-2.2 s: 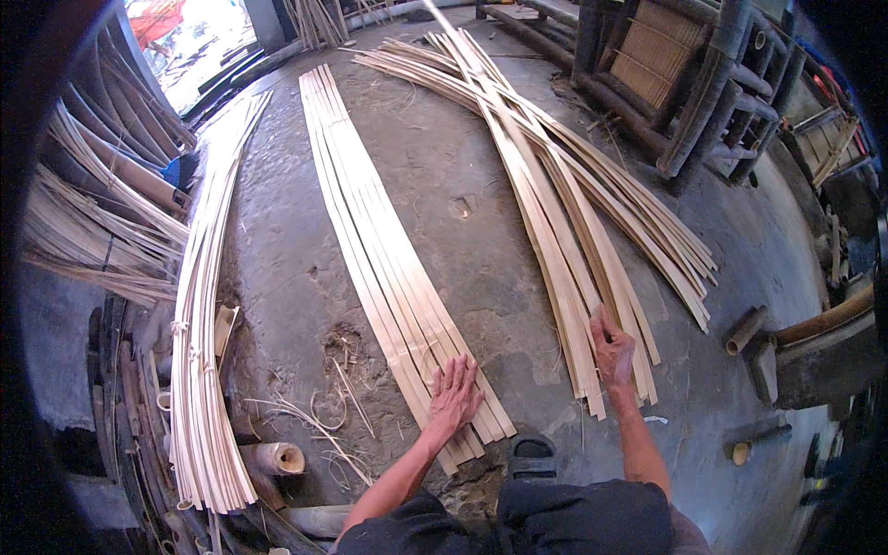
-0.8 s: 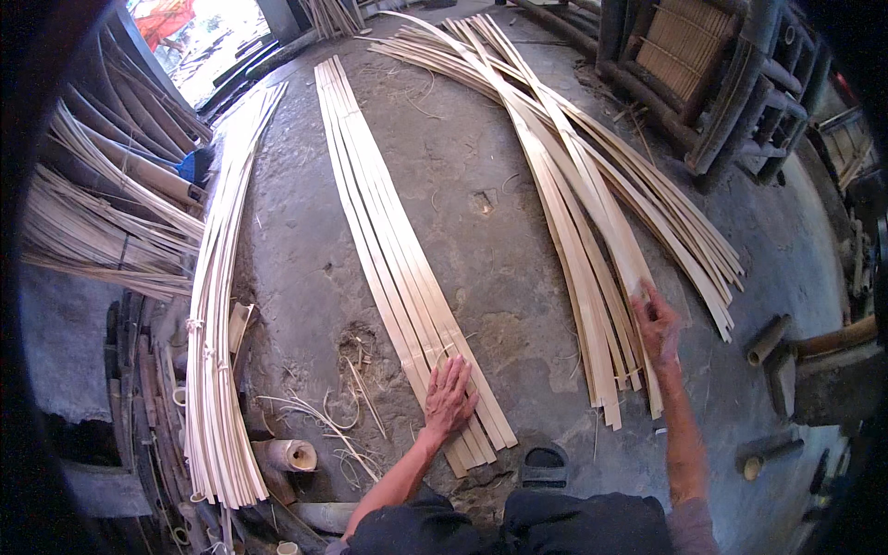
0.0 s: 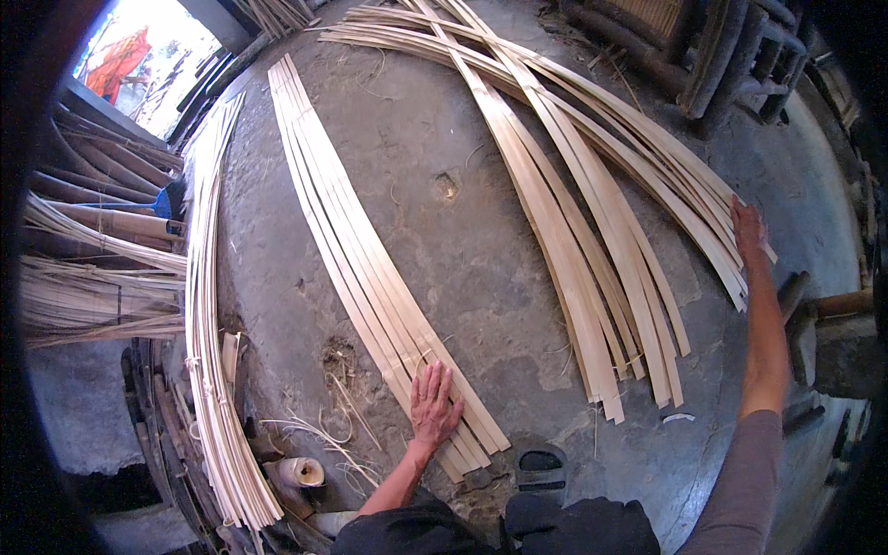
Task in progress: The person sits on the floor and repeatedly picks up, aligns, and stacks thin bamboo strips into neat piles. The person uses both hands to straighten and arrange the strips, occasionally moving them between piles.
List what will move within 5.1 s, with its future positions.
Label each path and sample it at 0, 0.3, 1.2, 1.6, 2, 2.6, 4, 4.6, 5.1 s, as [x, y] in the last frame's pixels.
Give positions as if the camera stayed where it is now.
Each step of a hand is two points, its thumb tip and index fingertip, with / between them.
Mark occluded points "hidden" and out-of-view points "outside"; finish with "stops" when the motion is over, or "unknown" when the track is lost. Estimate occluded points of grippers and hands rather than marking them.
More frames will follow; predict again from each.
thin pale bamboo strip: [373, 239] [373, 239] [395, 176] [459, 141] [525, 171] hidden hidden hidden hidden
thin pale bamboo strip: [364, 243] [364, 243] [364, 243] [364, 243] [364, 243] [364, 250] [618, 115] hidden hidden
thin pale bamboo strip: [355, 247] [355, 247] [355, 247] [355, 247] [355, 247] [355, 247] [355, 247] [360, 259] [461, 177]
left hand: [462, 400]/[450, 369] [466, 397]/[453, 366] [473, 388]/[452, 359] [473, 388]/[454, 359] [473, 390]/[453, 359] [461, 389]/[443, 359] [459, 393]/[445, 364] [440, 389]/[415, 367] [450, 396]/[423, 375]
right hand: [729, 210]/[733, 196] [610, 279]/[597, 273] [510, 351]/[526, 322] [547, 332]/[564, 302] [579, 326]/[595, 305] [474, 391]/[479, 375] [736, 231]/[742, 214] [461, 401]/[470, 384] [537, 341]/[544, 329]

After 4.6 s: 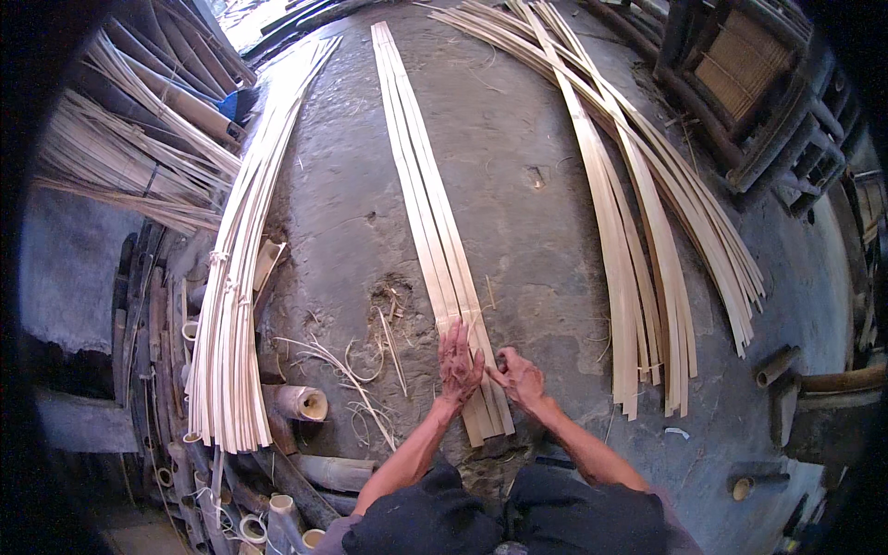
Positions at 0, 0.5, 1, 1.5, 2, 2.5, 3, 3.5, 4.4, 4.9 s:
thin pale bamboo strip: [445, 210] [574, 166] [642, 179] hidden hidden hidden hidden hidden hidden hidden
thin pale bamboo strip: [434, 212] [434, 212] [434, 212] [434, 212] [424, 194] [441, 194] [605, 98] [673, 145] [658, 161] [687, 162]
left hand: [479, 352]/[465, 324] [482, 363]/[465, 335] [482, 362]/[465, 336] [478, 365]/[456, 336] [477, 371]/[449, 348] [482, 372]/[454, 348] [476, 377]/[451, 352] [472, 380]/[447, 354] unknown
right hand: [493, 370]/[503, 356] [600, 313]/[602, 308] [661, 318]/[670, 306] [611, 335]/[617, 324] [489, 374]/[496, 349] [510, 357]/[511, 349] [658, 296]/[667, 284] [721, 273]/[728, 265] [696, 293]/[708, 280] [739, 264]/[743, 254]

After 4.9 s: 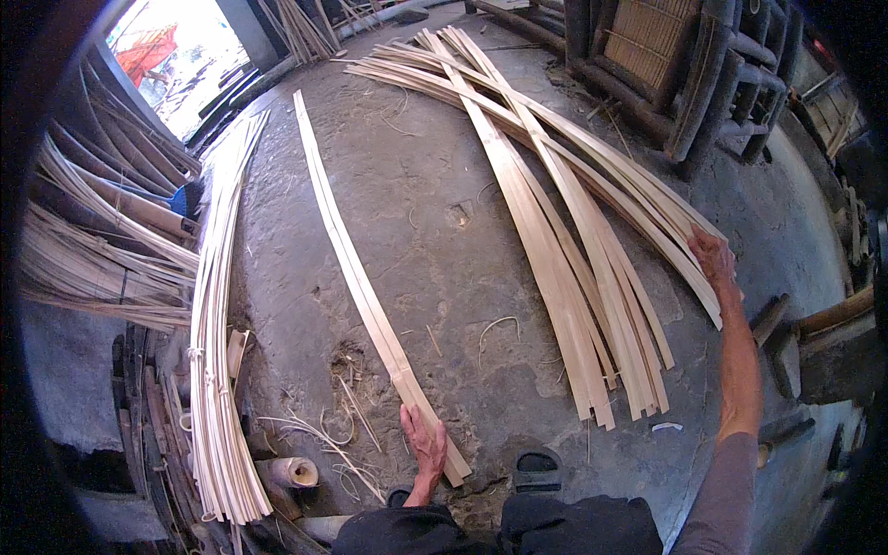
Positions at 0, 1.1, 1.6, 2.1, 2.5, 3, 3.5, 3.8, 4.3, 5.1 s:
thin pale bamboo strip: [608, 153] [502, 225] [544, 203] [571, 209] [573, 211] [567, 206] [567, 206] [567, 206] [570, 193] [570, 201]
thin pale bamboo strip: hidden hidden hidden hidden hidden hidden [589, 154] [579, 149] [608, 123] [590, 133]
left hand: [441, 425]/[414, 405] [447, 415]/[421, 398] [441, 417]/[420, 398] [440, 416]/[419, 398] [449, 418]/[419, 399] [422, 411]/[397, 389] [450, 359]/[452, 345] [562, 343]/[557, 332] [605, 299]/[610, 304] [612, 308]/[615, 319]
right hand: [691, 240]/[695, 227] [506, 329]/[498, 330] [585, 335]/[599, 309] [606, 350]/[615, 323] [612, 343]/[618, 319] [652, 306]/[659, 293] [684, 251]/[685, 250] [672, 249]/[676, 242] [697, 231]/[701, 224] [690, 242]/[694, 231]

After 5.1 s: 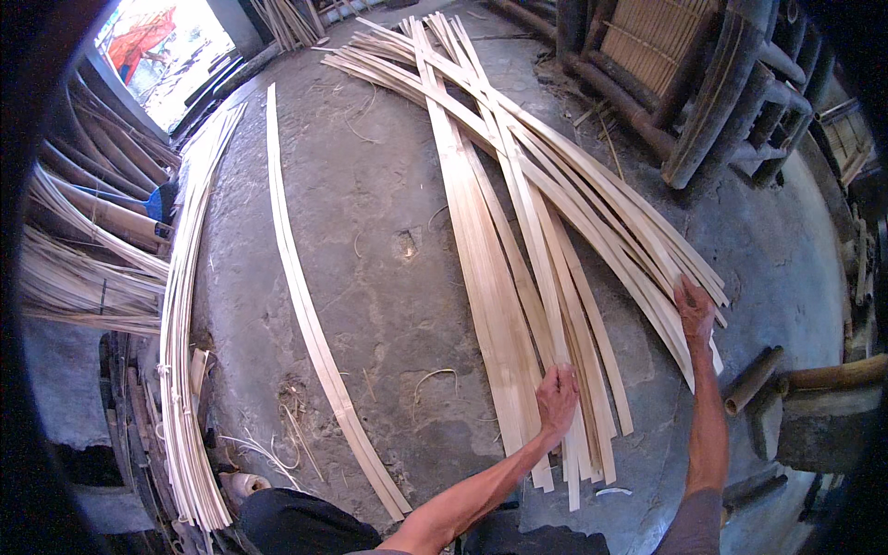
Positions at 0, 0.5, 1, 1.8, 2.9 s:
thin pale bamboo strip: [305, 290] [305, 290] [305, 290] [326, 278] [493, 221]
left hand: [570, 366]/[572, 377] [571, 384]/[563, 364] [345, 444]/[345, 428] [380, 439]/[378, 427] [369, 448]/[356, 433]
right hand: [679, 292]/[686, 277] [684, 288]/[694, 276] [402, 429]/[403, 416] [408, 424]/[414, 421] [517, 413]/[539, 386]

